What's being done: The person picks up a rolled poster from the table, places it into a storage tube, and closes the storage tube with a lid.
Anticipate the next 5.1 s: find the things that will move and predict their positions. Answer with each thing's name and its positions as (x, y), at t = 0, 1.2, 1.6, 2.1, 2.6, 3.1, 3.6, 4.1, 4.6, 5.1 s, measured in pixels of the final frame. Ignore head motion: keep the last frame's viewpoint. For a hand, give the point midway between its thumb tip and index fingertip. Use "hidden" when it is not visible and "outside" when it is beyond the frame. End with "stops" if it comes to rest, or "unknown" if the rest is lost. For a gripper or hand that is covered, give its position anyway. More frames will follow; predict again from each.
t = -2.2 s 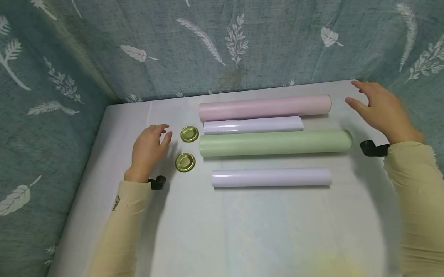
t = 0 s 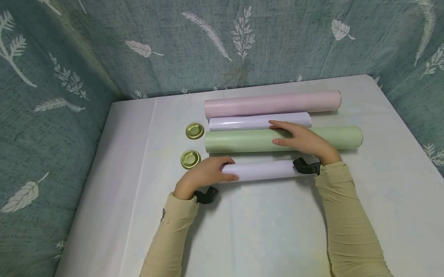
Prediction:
rolled lavender-white poster: (272, 170) (213, 160) (199, 157) (191, 157) (169, 160) (147, 158) (149, 154) (152, 153) (162, 152) (176, 151)
left hand: (229, 174) (167, 149) (152, 142) (145, 143) (121, 146) (96, 152) (98, 152) (102, 150) (112, 149) (122, 145)
right hand: (265, 131) (258, 140) (259, 142) (259, 143) (262, 140) (265, 141) (266, 142) (265, 143) (263, 144) (261, 144)

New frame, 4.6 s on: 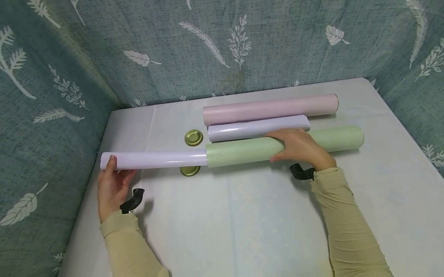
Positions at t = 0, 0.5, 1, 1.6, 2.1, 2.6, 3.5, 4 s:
rolled lavender-white poster: (161, 159) (175, 157) (183, 156) (191, 155) (197, 155) stops
left hand: (111, 157) (121, 153) (126, 151) (133, 152) (142, 152) (150, 151) (159, 150) (166, 151)

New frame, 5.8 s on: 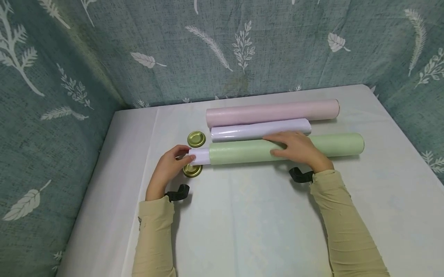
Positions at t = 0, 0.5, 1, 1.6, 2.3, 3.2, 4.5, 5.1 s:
left hand: (188, 153) (193, 153) (197, 151) (202, 153) (204, 152) (207, 152) (195, 154) (197, 162)

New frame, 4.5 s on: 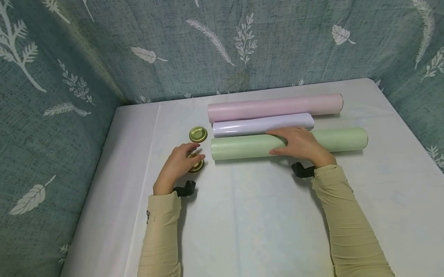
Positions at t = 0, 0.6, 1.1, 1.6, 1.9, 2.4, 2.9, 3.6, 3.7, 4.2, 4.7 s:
round gold metal lid: (197, 164) (197, 161) (195, 155) (192, 152) (197, 152) (202, 150) (205, 151) stops

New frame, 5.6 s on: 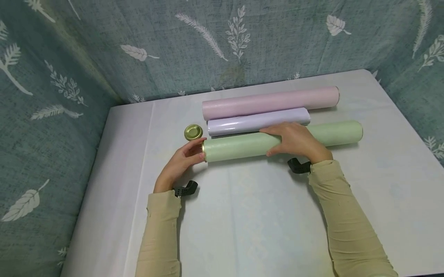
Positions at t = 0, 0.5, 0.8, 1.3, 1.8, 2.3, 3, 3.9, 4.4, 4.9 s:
rolled lavender-white poster: (259, 122) (259, 122) (259, 122) (259, 122) (259, 122) (259, 122) (258, 124) (241, 126) (224, 127) (214, 128)
pink storage tube: (271, 104) (271, 104) (271, 104) (271, 104) (271, 104) (271, 104) (271, 104) (271, 103) (277, 96) (295, 96)
left hand: (200, 147) (202, 151) (202, 150) (201, 150) (198, 141) (199, 131) (207, 133) (190, 130) (168, 124) (159, 124)
right hand: (258, 143) (258, 146) (258, 144) (261, 135) (255, 125) (243, 118) (255, 100) (252, 103) (261, 100) (285, 98)

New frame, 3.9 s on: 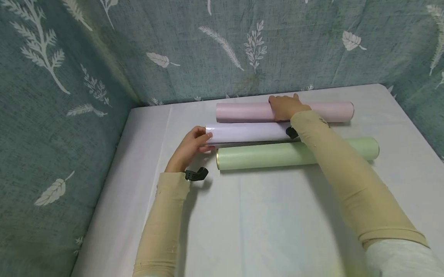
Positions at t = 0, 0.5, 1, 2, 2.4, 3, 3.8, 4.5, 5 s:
rolled lavender-white poster: (255, 132) (239, 132) (230, 133) (228, 137) (222, 137) (220, 137) (213, 137) (190, 138) (193, 133)
pink storage tube: (285, 112) (291, 105) (309, 106) (324, 122) stops
left hand: (205, 133) (185, 127) (177, 126) (177, 130) (175, 134) (178, 135) (178, 135) (153, 140) (155, 138)
right hand: (266, 111) (275, 109) (299, 108) (306, 120) stops

